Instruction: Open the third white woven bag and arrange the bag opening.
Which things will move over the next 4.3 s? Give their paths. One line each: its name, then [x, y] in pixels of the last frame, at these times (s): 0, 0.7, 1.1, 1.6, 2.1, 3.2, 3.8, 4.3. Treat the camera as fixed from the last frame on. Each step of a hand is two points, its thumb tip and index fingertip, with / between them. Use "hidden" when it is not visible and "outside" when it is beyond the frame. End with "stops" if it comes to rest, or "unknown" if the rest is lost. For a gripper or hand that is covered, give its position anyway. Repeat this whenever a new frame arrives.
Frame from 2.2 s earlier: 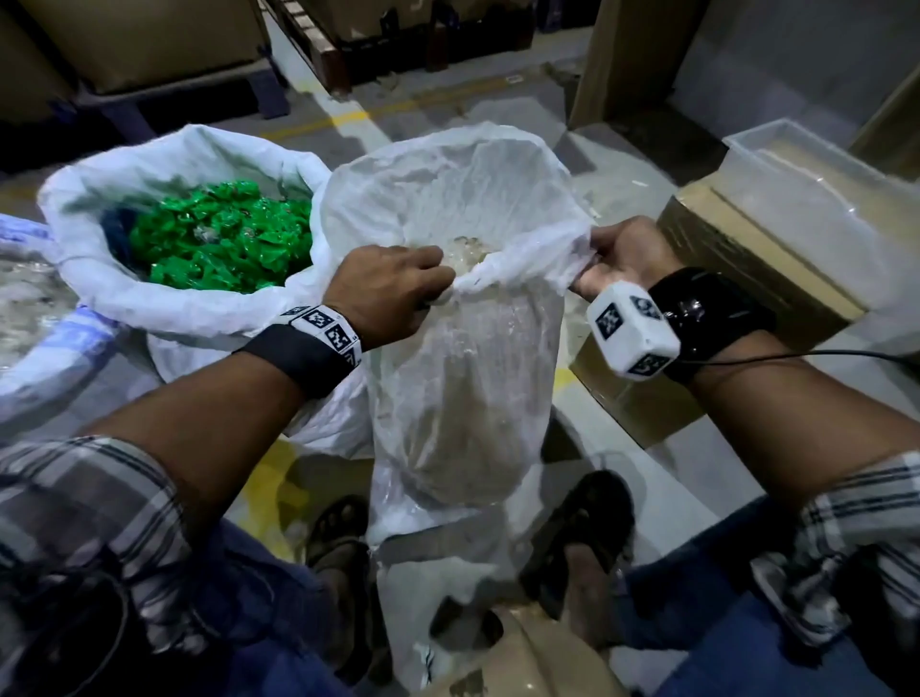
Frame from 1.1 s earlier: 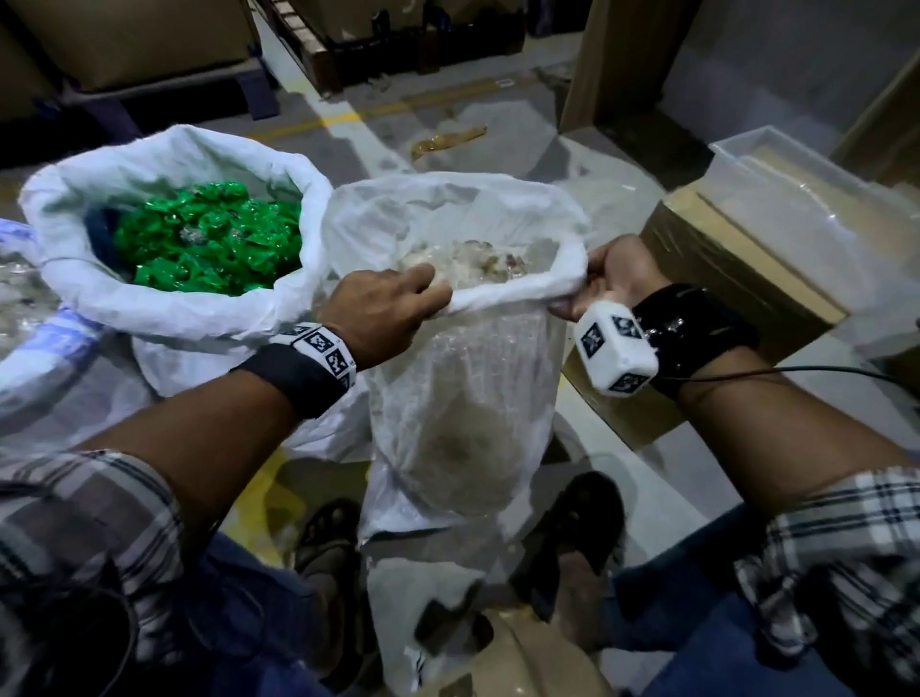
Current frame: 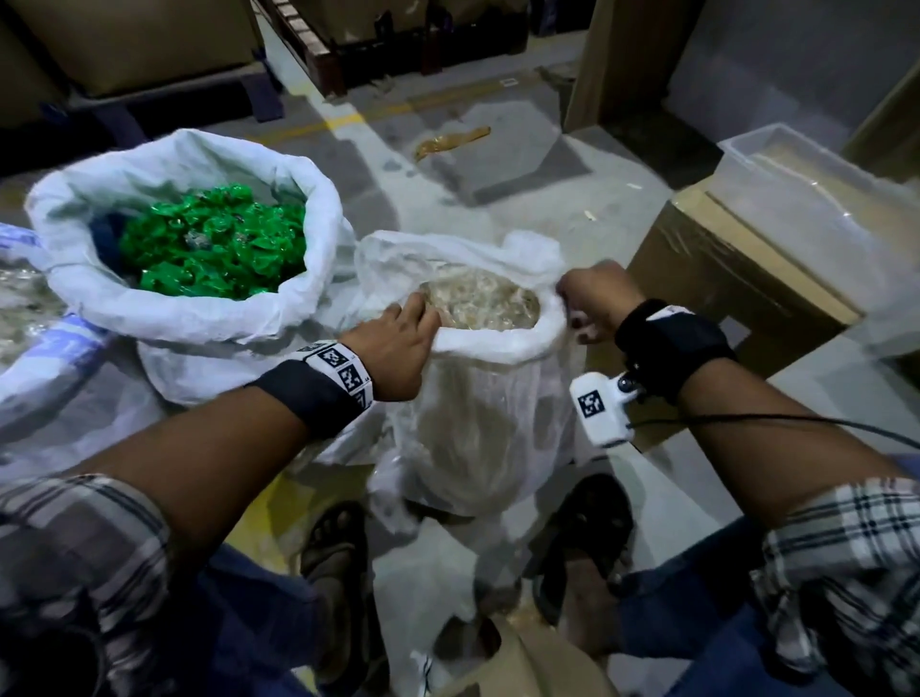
white woven bag of clear plastic pieces: [467, 366] [469, 367] [484, 388] [487, 398] [490, 389] [488, 395] [465, 372] [478, 362]
left hand: [407, 367]/[421, 325] [463, 289]/[482, 219] [466, 292]/[458, 287] [460, 310]/[441, 271] [424, 265]/[433, 246] [415, 267]/[409, 255] [402, 264]/[375, 238] [384, 288]/[389, 294]
right hand: [567, 293]/[562, 297] [538, 281]/[519, 281] [543, 254]/[551, 246] [501, 297]/[525, 260] [549, 270]/[547, 288] [582, 290]/[572, 300] [437, 367]/[462, 349] [432, 355]/[445, 368]

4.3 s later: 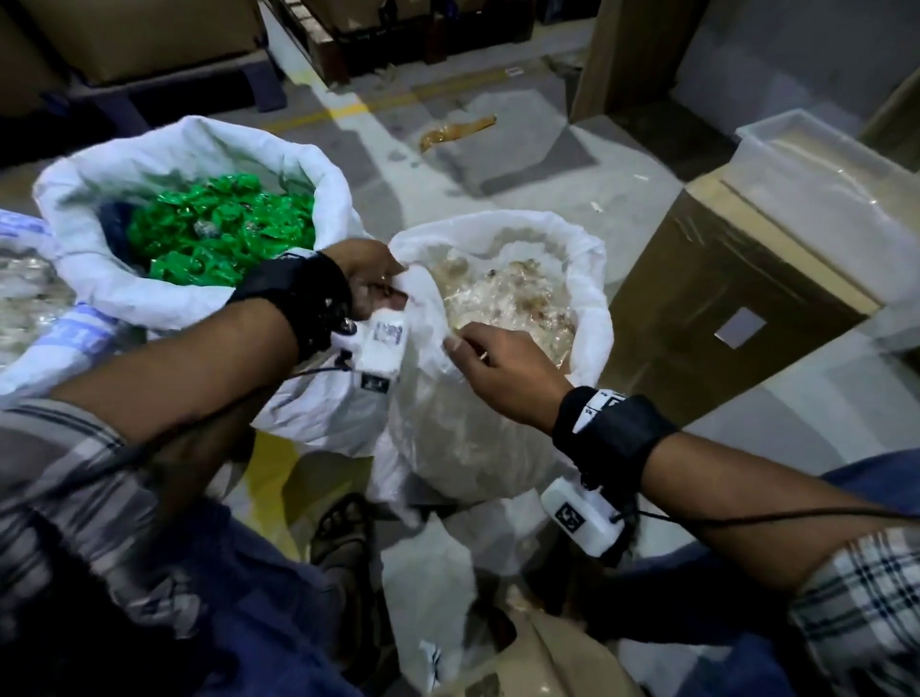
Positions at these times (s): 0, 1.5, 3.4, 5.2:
white woven bag of clear plastic pieces: [492, 352] [485, 367] [483, 384] [488, 351]
left hand: [396, 277]/[402, 283] [353, 263]/[349, 270] [387, 278]/[382, 263] unknown
right hand: [446, 344]/[459, 358] [612, 286]/[607, 288] [561, 303]/[595, 283] [577, 288]/[577, 278]

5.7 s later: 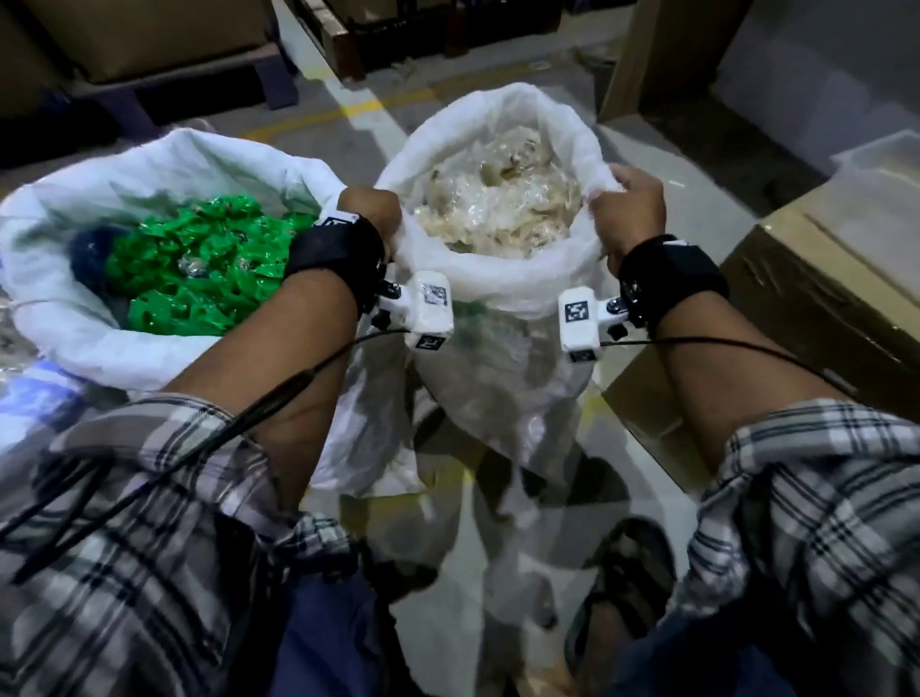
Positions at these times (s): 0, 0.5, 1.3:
white woven bag of clear plastic pieces: [500, 266] [488, 268] [495, 195]
right hand: [592, 195]/[577, 188] [548, 230]/[562, 208] [317, 168]/[317, 140]

